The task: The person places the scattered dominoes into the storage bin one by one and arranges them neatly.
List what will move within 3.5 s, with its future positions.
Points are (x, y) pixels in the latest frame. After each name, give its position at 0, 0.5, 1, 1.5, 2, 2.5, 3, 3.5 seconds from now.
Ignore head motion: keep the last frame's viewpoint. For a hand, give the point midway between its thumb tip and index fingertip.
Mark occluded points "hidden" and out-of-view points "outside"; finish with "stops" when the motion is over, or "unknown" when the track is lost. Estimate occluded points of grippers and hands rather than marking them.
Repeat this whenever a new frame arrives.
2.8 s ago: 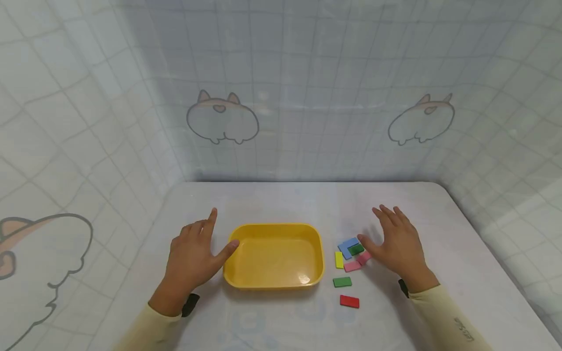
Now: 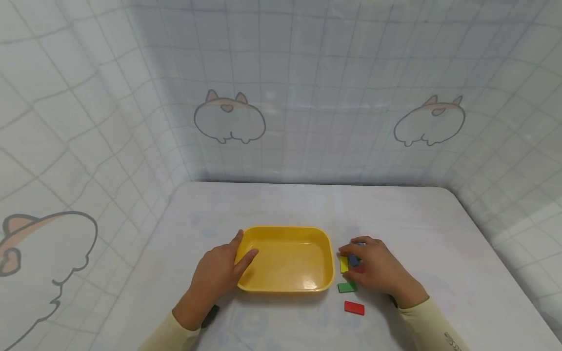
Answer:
yellow domino: (343, 263) (343, 263) (343, 263) (343, 261) (342, 251) (328, 224) (288, 221) (265, 227)
right hand: (335, 267) (335, 268) (333, 265) (333, 264) (333, 251) (316, 227) (276, 223) (254, 230)

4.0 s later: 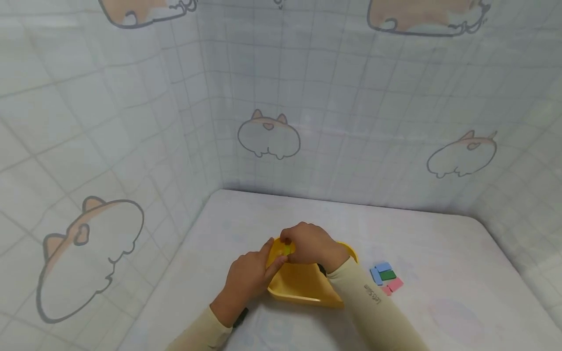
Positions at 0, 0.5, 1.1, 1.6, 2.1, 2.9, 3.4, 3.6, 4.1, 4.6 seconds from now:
yellow domino: (287, 250) hidden hidden hidden hidden (284, 261) stops
right hand: (275, 254) (269, 258) (268, 264) (269, 264) (272, 259) (306, 250) (343, 244) (354, 248) (366, 254) (371, 267)

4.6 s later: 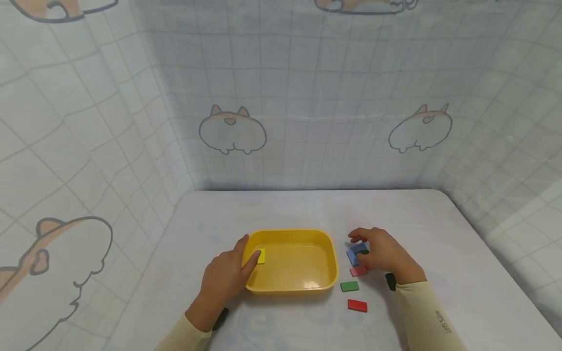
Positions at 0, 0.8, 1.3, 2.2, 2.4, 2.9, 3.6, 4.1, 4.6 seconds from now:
blue domino: (352, 257) (352, 257) (352, 257) (352, 257) (352, 257) (351, 254) (349, 251) (346, 250) (331, 231)
right hand: (347, 250) (344, 258) (343, 257) (341, 255) (343, 256) (342, 255) (340, 253) (337, 249) (321, 230)

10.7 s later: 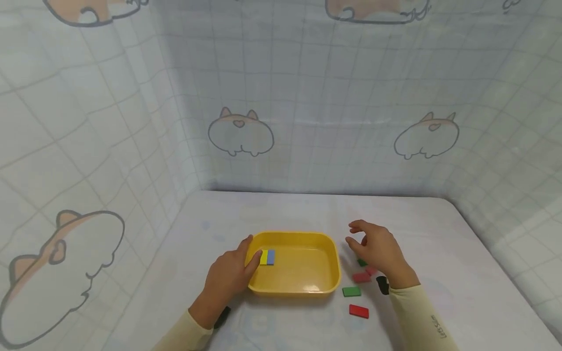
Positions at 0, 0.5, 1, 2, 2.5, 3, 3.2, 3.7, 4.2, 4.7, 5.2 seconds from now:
right hand: (341, 236) (350, 236) (352, 241) (352, 249) stops

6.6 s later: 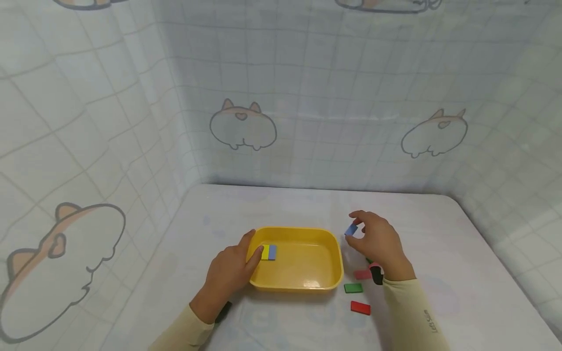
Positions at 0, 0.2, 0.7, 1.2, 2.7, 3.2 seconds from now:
blue domino: (351, 230) (344, 222) (321, 213) (297, 207) (275, 231) (274, 239)
right hand: (343, 229) (335, 222) (312, 214) (288, 209) (265, 234) (264, 241)

